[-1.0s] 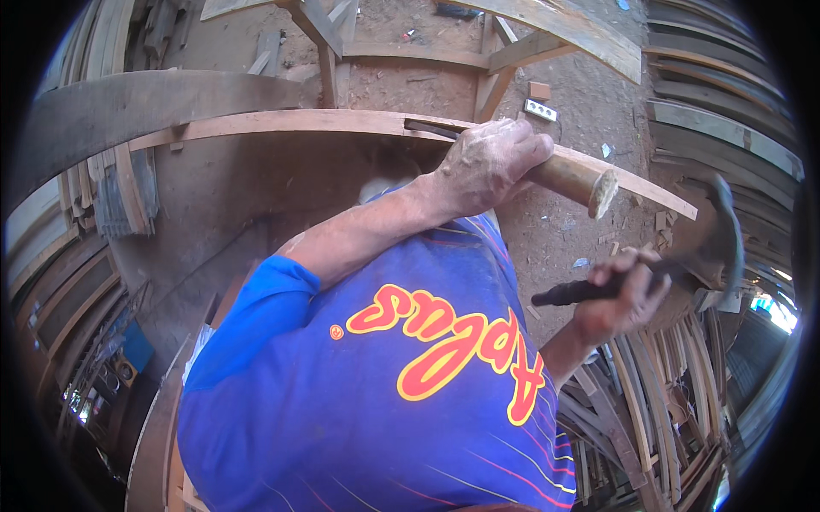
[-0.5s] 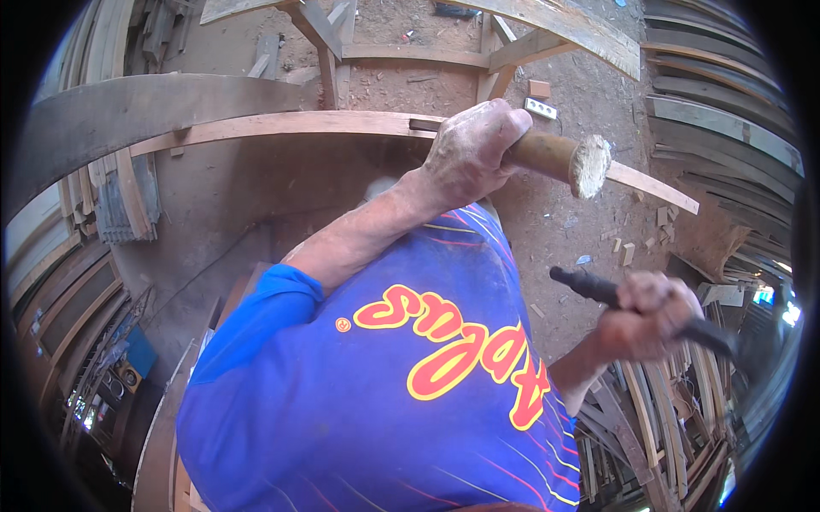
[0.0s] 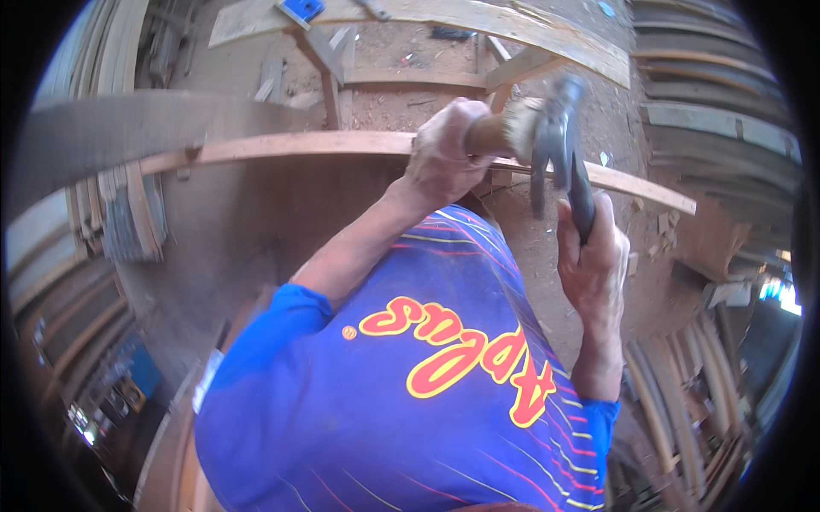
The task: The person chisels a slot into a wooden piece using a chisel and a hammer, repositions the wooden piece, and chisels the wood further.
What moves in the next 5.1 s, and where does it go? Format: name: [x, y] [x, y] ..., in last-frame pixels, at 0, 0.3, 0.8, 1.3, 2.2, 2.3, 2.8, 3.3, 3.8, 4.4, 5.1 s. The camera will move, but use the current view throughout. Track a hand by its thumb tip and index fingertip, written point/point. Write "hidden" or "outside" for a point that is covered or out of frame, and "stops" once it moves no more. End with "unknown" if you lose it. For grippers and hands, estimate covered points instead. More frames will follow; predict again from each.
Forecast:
wooden-handled chisel: [484, 134] [455, 123] [436, 98] [410, 104] [391, 131] [440, 180] [507, 185] [499, 170] [442, 93] [394, 103] [457, 135]
claw hammer with black handle: [573, 173] [684, 156] [523, 138] [551, 106] [605, 150] [604, 168] [639, 278] [681, 297] [623, 233] [602, 226] [711, 276]
long wooden piece with a slot: [391, 143] [391, 143] [391, 143] [391, 143] [391, 143] [391, 143] [391, 143] [391, 143] [367, 159] [440, 157] [386, 151]
left hand: [500, 144]/[485, 113] [478, 149]/[480, 117] [480, 145]/[478, 121] [456, 133]/[438, 137] [446, 138]/[430, 139] [468, 172]/[457, 163] [508, 188]/[507, 176] [503, 177]/[498, 163] [476, 114]/[461, 118] [436, 112]/[423, 115] [467, 154]/[475, 123]
right hand: [577, 209]/[585, 213] [608, 176]/[613, 177] [551, 196]/[571, 190] [573, 175]/[587, 176] [587, 175]/[590, 171] [585, 200]/[587, 191] [605, 286]/[604, 275] [625, 301]/[627, 281] [591, 236]/[586, 238] [582, 239]/[586, 218] [594, 243]/[605, 217]

